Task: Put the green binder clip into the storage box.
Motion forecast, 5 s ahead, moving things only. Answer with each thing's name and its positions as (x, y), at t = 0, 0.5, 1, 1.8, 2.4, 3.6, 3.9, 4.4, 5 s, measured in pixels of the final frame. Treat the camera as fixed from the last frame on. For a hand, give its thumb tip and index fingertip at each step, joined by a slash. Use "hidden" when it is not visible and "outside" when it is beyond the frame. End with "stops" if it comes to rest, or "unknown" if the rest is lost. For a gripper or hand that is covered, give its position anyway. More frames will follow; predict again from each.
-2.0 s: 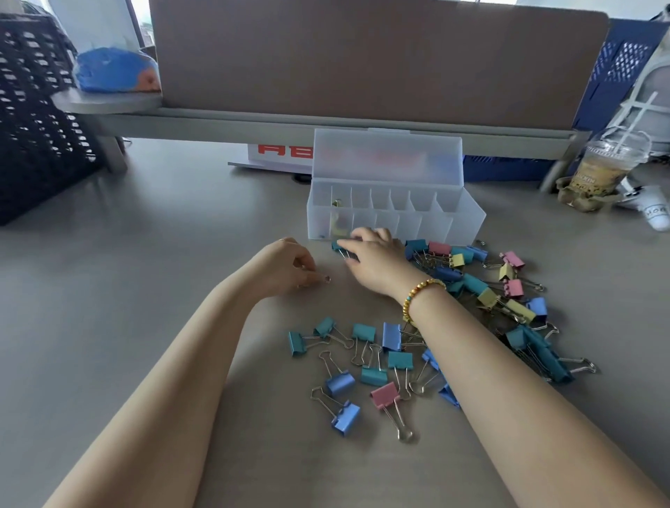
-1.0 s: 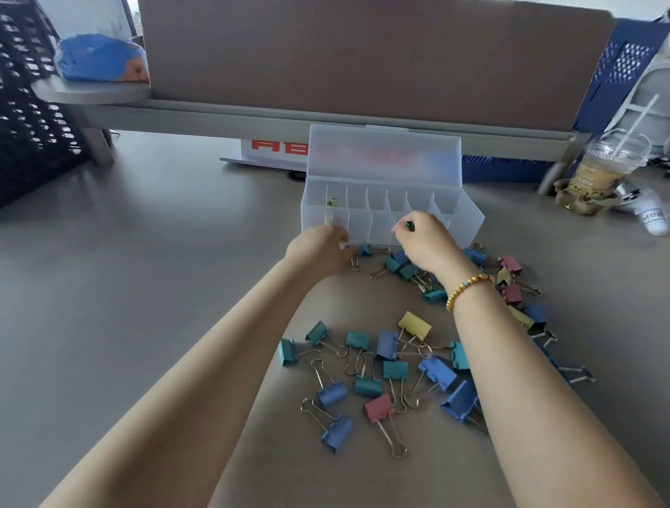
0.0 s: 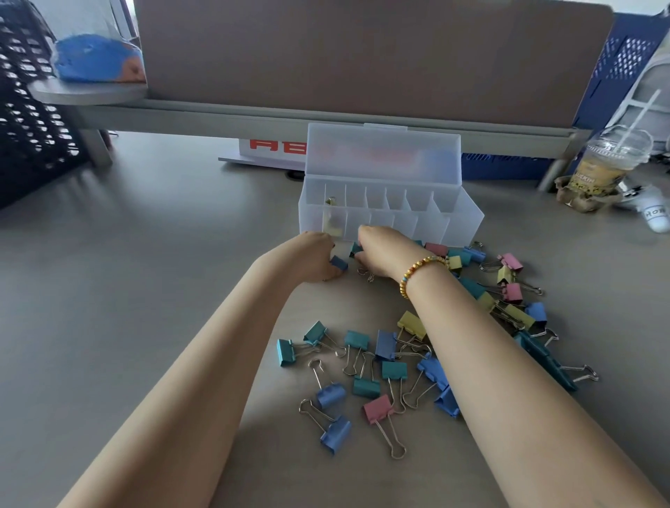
small green binder clip: hidden hidden (393, 231) (438, 269) (462, 283) (456, 279) (455, 278) (437, 242) (335, 186)
small green binder clip: (356, 249) (354, 252) (379, 198) (441, 243) (454, 249) (440, 257) (438, 235) (414, 206) (345, 159)
small blue binder clip: (339, 263) (323, 263) hidden hidden hidden (345, 255) (348, 255) (320, 212) hidden
small green binder clip: (385, 275) (385, 275) (385, 275) (385, 275) (385, 275) (372, 232) (360, 226) (327, 199) (309, 143)
left hand: (343, 265)/(315, 271) (328, 263)/(315, 262) (297, 234)/(304, 233) (310, 251)/(328, 263) (372, 242)/(375, 255) (359, 236)/(366, 245) (362, 237)/(369, 238) (325, 184)/(340, 197) (302, 141)/(317, 142)
right hand: (365, 250)/(364, 242) (353, 255)/(360, 237) (378, 197)/(382, 219) (440, 232)/(400, 246) (447, 239)/(437, 256) (424, 254)/(417, 264) (439, 226)/(440, 254) (415, 199)/(420, 212) (334, 155)/(330, 167)

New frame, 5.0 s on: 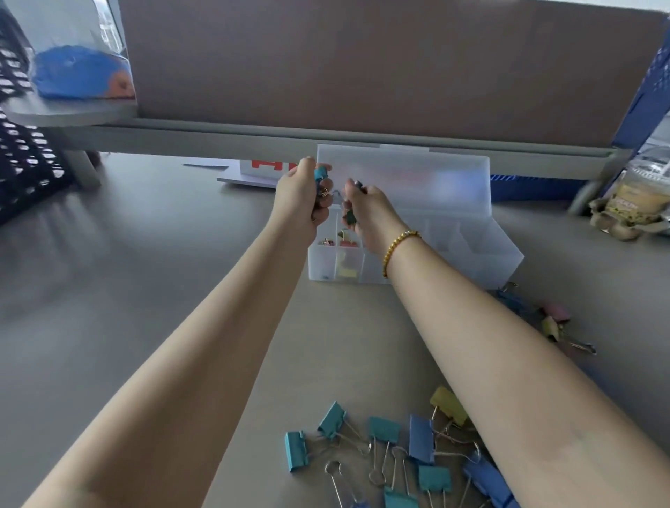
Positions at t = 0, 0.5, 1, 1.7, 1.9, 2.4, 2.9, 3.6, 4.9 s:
small green binder clip: (360, 186) (352, 209) (345, 231) (341, 230) (347, 235) (347, 237) (346, 238) hidden hidden
small green binder clip: (320, 173) (317, 172) (317, 179) (311, 183) (315, 187) (328, 188) (334, 193) (382, 225) (372, 242)
left hand: (312, 170)/(330, 171) (309, 170)/(327, 169) (311, 174)/(326, 178) (303, 180)/(318, 184) (307, 182)/(323, 185) (321, 178)/(336, 186) (326, 178)/(340, 191) (367, 209)/(372, 216) (364, 207)/(370, 212)
right hand: (348, 182)/(343, 195) (351, 206)/(346, 200) (372, 206)/(359, 201) (346, 216)/(342, 218) (352, 219)/(354, 221) (359, 231)/(362, 230) (385, 193)/(371, 197) (414, 195)/(397, 195) (423, 203)/(402, 202)

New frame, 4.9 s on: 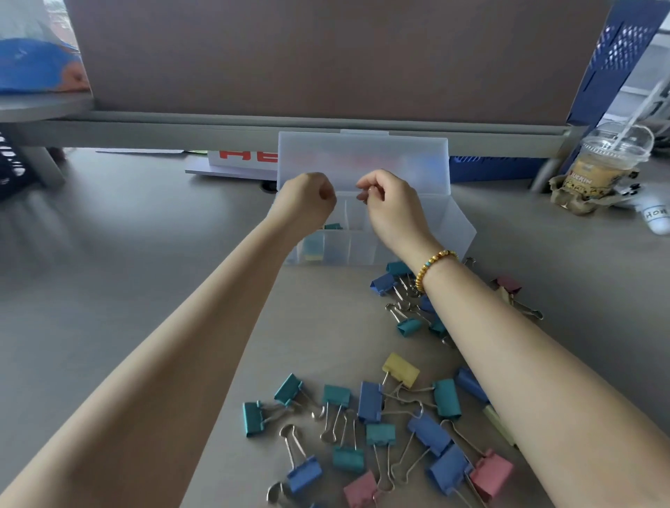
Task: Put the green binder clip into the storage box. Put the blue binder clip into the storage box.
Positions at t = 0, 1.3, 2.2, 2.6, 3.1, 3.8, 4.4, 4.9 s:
green binder clip: (253, 418) (253, 385) hidden hidden hidden (239, 367) hidden hidden
green binder clip: (288, 390) (297, 381) (386, 360) (376, 357) hidden hidden hidden hidden
green binder clip: (336, 396) (336, 396) (336, 396) (336, 396) (339, 375) (346, 365) (419, 338) (419, 362)
green binder clip: (349, 459) (349, 459) (349, 459) (346, 412) hidden hidden (370, 392) (370, 392)
blue binder clip: (305, 474) (305, 474) (323, 429) (307, 383) (304, 344) (241, 330) (281, 398) hidden
blue binder clip: hidden (315, 484) (315, 484) (329, 389) (325, 422) (325, 422) (325, 422) (318, 393)
left hand: (323, 193)/(330, 198) (268, 398)/(262, 379) (311, 443)/(304, 411) (320, 417)/(300, 359) (285, 348)/(276, 354) (248, 313)/(251, 343) (335, 427)/(347, 394) (325, 404)/(305, 379)
right hand: (377, 186)/(359, 186) (291, 390)/(298, 355) (362, 380)/(365, 357) (353, 385)/(352, 347) (346, 366)/(349, 346) (322, 353)/(345, 325) (412, 293)/(396, 310) (385, 353)/(383, 348)

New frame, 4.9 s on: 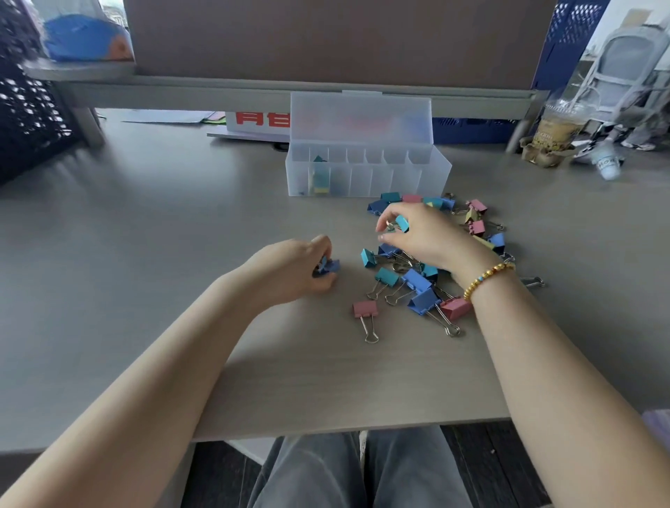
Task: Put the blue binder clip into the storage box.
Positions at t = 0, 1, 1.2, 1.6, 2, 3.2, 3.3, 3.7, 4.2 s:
green binder clip: (402, 223) (422, 213) (426, 216) hidden hidden hidden hidden hidden hidden
green binder clip: (368, 258) (429, 190) (428, 193) (417, 219) (409, 253) (399, 237) (402, 226) hidden hidden
green binder clip: (387, 277) (387, 277) (387, 277) (387, 277) (383, 279) (385, 215) (392, 206) (397, 207) (360, 125)
blue binder clip: (330, 266) (304, 240) (333, 244) (338, 268) hidden hidden hidden (306, 203) (305, 114)
pink binder clip: (364, 309) (364, 309) (364, 309) (357, 281) (340, 259) (307, 235) (309, 233) (313, 200) hidden
left hand: (336, 266)/(321, 255) (321, 206)/(328, 213) (378, 245)/(369, 260) (367, 302)/(351, 275) (358, 262)/(320, 252) (313, 212)/(318, 214) (314, 212)/(324, 218) (312, 187)/(322, 194) (303, 103)/(320, 102)
right hand: (379, 233)/(378, 232) (434, 183)/(421, 199) (434, 183)/(416, 202) (407, 206)/(402, 208) (382, 280)/(383, 265) (382, 196)/(382, 217) (394, 196)/(384, 211) (387, 192)/(385, 199) (364, 123)/(358, 123)

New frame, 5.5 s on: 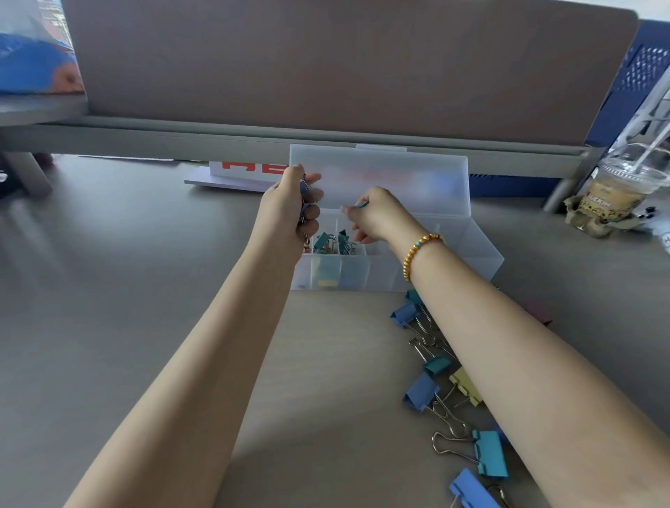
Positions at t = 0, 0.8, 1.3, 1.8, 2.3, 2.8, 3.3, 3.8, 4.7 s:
green binder clip: (361, 204) (348, 239) hidden hidden hidden hidden hidden hidden hidden
blue binder clip: (304, 190) hidden hidden (342, 246) (342, 246) (342, 246) hidden hidden hidden
pink binder clip: hidden (346, 199) (357, 191) (348, 197) (363, 212) (357, 237) stops
left hand: (301, 176)/(322, 179) (338, 180)/(346, 187) (356, 188)/(359, 199) (352, 190)/(354, 200) (362, 201)/(339, 211) (354, 197)/(340, 194) (365, 202)/(354, 199) (358, 227)/(351, 199) (348, 246)/(315, 249)
right hand: (342, 202)/(350, 224) (387, 198)/(372, 198) (408, 192)/(390, 192) (408, 196)/(391, 196) (401, 202)/(384, 202) (402, 204)/(383, 203) (382, 216)/(367, 222) (379, 226)/(367, 229) (370, 226)/(351, 230)

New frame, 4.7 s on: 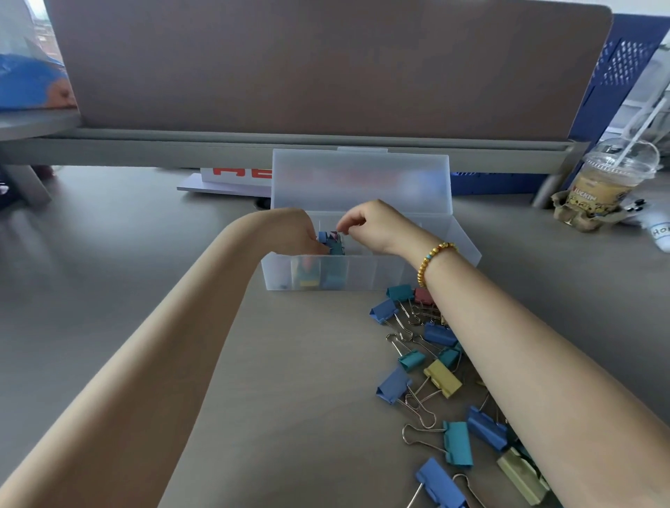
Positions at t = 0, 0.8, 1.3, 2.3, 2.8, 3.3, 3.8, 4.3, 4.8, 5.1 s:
small green binder clip: (411, 360) (411, 360) (411, 360) (411, 360) (396, 346) (384, 330) (309, 212) (285, 217) (302, 217) (316, 227)
small green binder clip: (449, 357) (449, 357) (449, 357) (449, 357) (448, 356) (440, 360) (398, 249) (355, 246) (317, 243) (317, 243)
left hand: (328, 245)/(293, 248) (321, 233)/(317, 230) (332, 230)/(339, 226) (399, 352)/(416, 339) (396, 360)/(397, 334) (387, 344)/(384, 318) (315, 217)/(308, 218) (288, 216)/(281, 232) (303, 217)/(292, 235) (314, 224)/(302, 231)
right hand: (350, 225)/(333, 230) (357, 222)/(342, 222) (353, 235)/(337, 239) (469, 361)/(434, 352) (438, 356)/(439, 332) (428, 354)/(434, 328) (393, 248)/(393, 239) (308, 228)/(321, 232) (368, 218)/(335, 213) (374, 221)/(344, 216)

